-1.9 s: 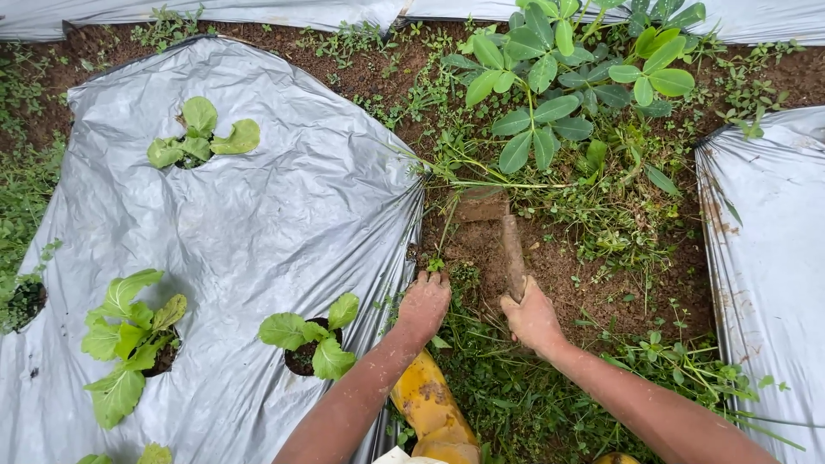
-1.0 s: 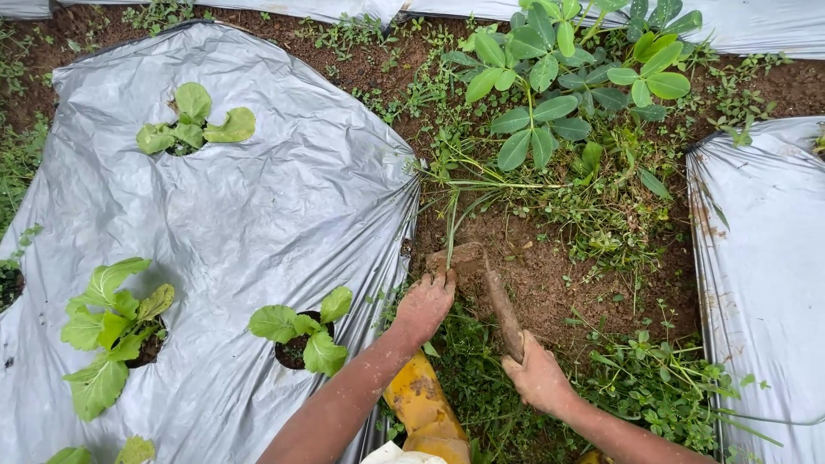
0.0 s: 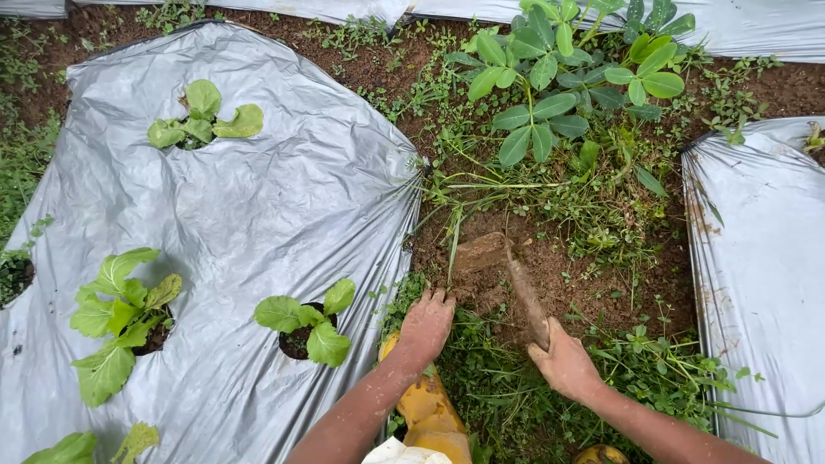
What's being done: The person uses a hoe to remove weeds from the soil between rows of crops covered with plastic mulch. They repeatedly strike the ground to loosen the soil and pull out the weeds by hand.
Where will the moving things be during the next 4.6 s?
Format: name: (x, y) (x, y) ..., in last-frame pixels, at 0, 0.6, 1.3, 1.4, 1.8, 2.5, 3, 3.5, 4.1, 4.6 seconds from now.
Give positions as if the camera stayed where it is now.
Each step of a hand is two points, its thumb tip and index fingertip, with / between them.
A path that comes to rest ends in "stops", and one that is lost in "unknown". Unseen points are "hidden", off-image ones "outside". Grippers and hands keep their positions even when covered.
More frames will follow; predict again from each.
small hand hoe with wooden handle: (518, 276) (525, 312) (515, 287) (522, 267) (510, 293) (507, 241) (517, 226) (484, 257) (504, 238) (478, 271)
left hand: (435, 319)/(450, 296) (448, 325)/(464, 300) (453, 329)/(457, 318) (453, 328)/(456, 322) (457, 332)/(456, 327) (456, 338)/(455, 325) (458, 336)/(456, 325) (446, 291)/(427, 267) (428, 292)/(409, 276) (423, 301)/(411, 302)
right hand: (530, 350)/(547, 317) (538, 389)/(547, 357) (527, 357)/(537, 335) (527, 337)/(533, 330) (526, 373)/(542, 345) (506, 311)/(523, 300) (500, 295)/(519, 278) (503, 324)/(505, 312) (499, 307)/(500, 303) (496, 339)/(501, 336)

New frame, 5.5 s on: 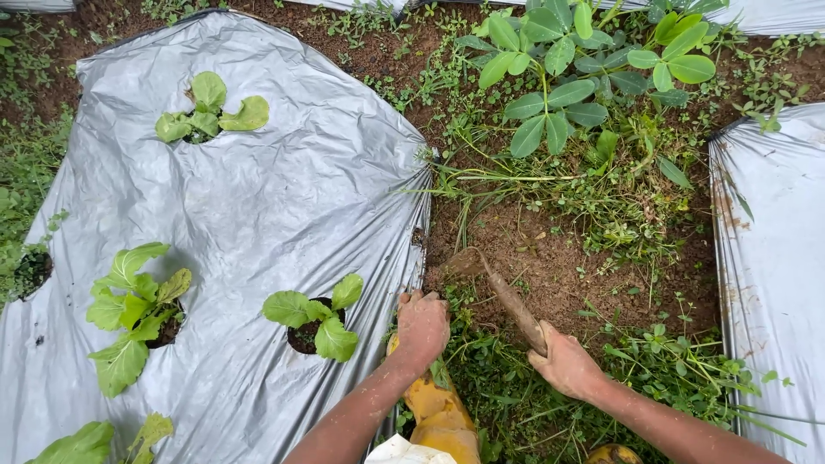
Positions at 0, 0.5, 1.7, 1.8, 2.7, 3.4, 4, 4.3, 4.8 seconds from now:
small hand hoe with wooden handle: (500, 287) (507, 280) (512, 293) (524, 274) (520, 335) (564, 306) (555, 344) (586, 303) (553, 278)
left hand: (434, 319)/(440, 324) (453, 349)/(459, 348) (460, 361)/(466, 358) (462, 365)/(465, 356) (467, 350)/(484, 329) (480, 361)/(484, 315) (493, 368)/(495, 324) (493, 278)/(459, 284) (486, 288)/(465, 282)
right hand: (531, 359)/(537, 321) (533, 348)/(536, 330) (536, 365)/(538, 342) (532, 345)/(542, 328) (550, 407)/(550, 376) (569, 382)/(580, 373) (574, 422)/(588, 388) (583, 376)/(593, 374) (560, 352)/(573, 344)

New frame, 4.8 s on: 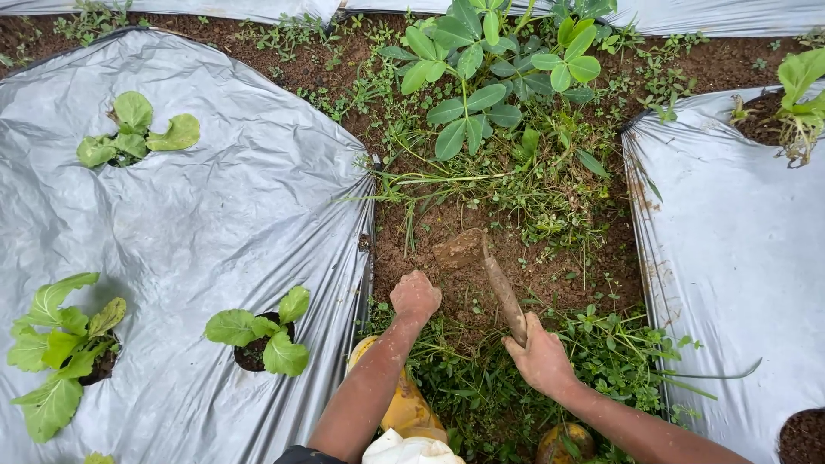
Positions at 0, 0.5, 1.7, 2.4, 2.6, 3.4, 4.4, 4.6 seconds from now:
small hand hoe with wooden handle: (495, 272) (483, 259) (481, 280) (477, 302) (482, 308) (498, 349) stops
left hand: (438, 287)/(418, 283) (436, 286)/(425, 288) (433, 301)/(428, 300) (436, 335)/(442, 332) (438, 369)/(452, 338) (435, 378)/(462, 355) (445, 363)/(457, 320) (447, 355)/(455, 321)
right hand: (505, 342)/(517, 333) (502, 326)/(513, 313) (503, 350)/(508, 332) (502, 372)/(507, 358) (508, 376)/(522, 337) (526, 422)/(536, 380) (521, 421)/(526, 411) (522, 427)/(527, 418)

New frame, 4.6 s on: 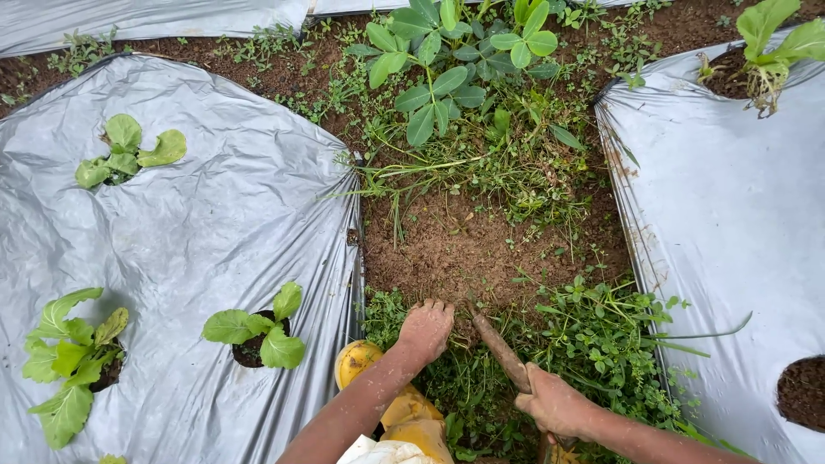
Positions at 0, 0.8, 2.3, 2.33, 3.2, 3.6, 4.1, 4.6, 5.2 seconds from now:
small hand hoe with wooden handle: (489, 333) (565, 265) (616, 144) (627, 134) (480, 281) (471, 273) (467, 270) (468, 253) (473, 280)
clump of uprooted weeds with soil: (452, 334) (510, 249) (540, 141) (539, 140) (543, 168) stops
left hand: (442, 340)/(448, 306) (494, 259)/(507, 213) (516, 171)/(533, 151) (511, 174)/(534, 150) (435, 301)/(408, 285) (417, 303)/(412, 284) (413, 304)/(414, 299) (413, 310)/(422, 313) (405, 326)/(416, 324)
right hand: (517, 401)/(522, 392) (581, 347)/(572, 311) (566, 204)/(584, 210) (572, 200)/(589, 206) (508, 348)/(515, 336) (495, 341)/(502, 328) (497, 334)/(505, 322) (488, 317)/(498, 310) (497, 347)/(506, 336)

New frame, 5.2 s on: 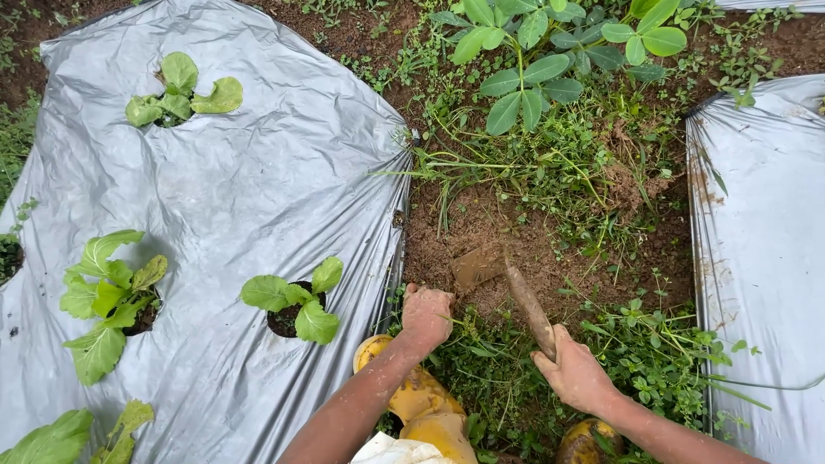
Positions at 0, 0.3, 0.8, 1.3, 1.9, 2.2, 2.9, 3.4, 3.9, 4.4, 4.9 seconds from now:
small hand hoe with wooden handle: (518, 284) (515, 287) (507, 275) (499, 268) (502, 273) (497, 280) (490, 282) (497, 265) (486, 289) (501, 272) (488, 305)
left hand: (435, 317)/(447, 317) (438, 325)/(450, 320) (438, 335)/(447, 332) (436, 341)/(451, 335) (435, 348)/(452, 344) (436, 347)/(450, 342) (437, 345)/(451, 338) (440, 347)/(452, 339) (443, 353)/(457, 344) (451, 352)/(462, 348) (454, 366)/(463, 365)
right hand: (536, 357)/(545, 347) (531, 362)/(540, 354) (527, 346)/(534, 334) (514, 339)/(521, 330) (523, 343)/(532, 332) (521, 350)/(532, 346) (507, 350)/(519, 344) (507, 332)/(523, 329) (506, 355)/(516, 336) (515, 342)/(524, 336) (524, 371)/(531, 333)

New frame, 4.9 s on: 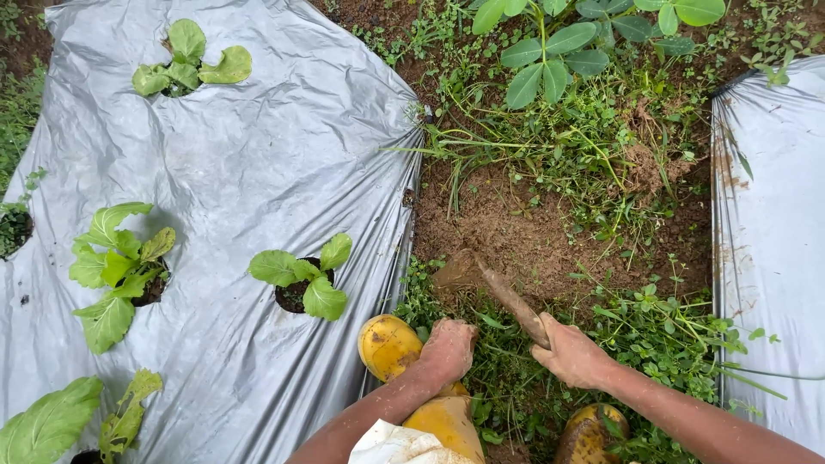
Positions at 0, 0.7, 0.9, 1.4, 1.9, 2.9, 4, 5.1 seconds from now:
small hand hoe with wooden handle: (499, 286) (499, 296) (506, 301) (521, 313) (503, 250) (482, 256) (495, 290) (482, 278)
left hand: (461, 346)/(470, 345) (466, 335)/(473, 333) (464, 333)/(475, 316) (463, 340)/(474, 338) (433, 288)/(420, 267) (425, 295)/(417, 299) (424, 326)/(434, 313) (436, 332)/(439, 326)
right hand: (534, 352)/(541, 314) (533, 361)/(540, 338) (538, 368)/(552, 326) (558, 385)/(568, 341) (516, 319)/(524, 314) (499, 322)/(511, 298) (520, 357)/(537, 319) (509, 345)/(518, 310)

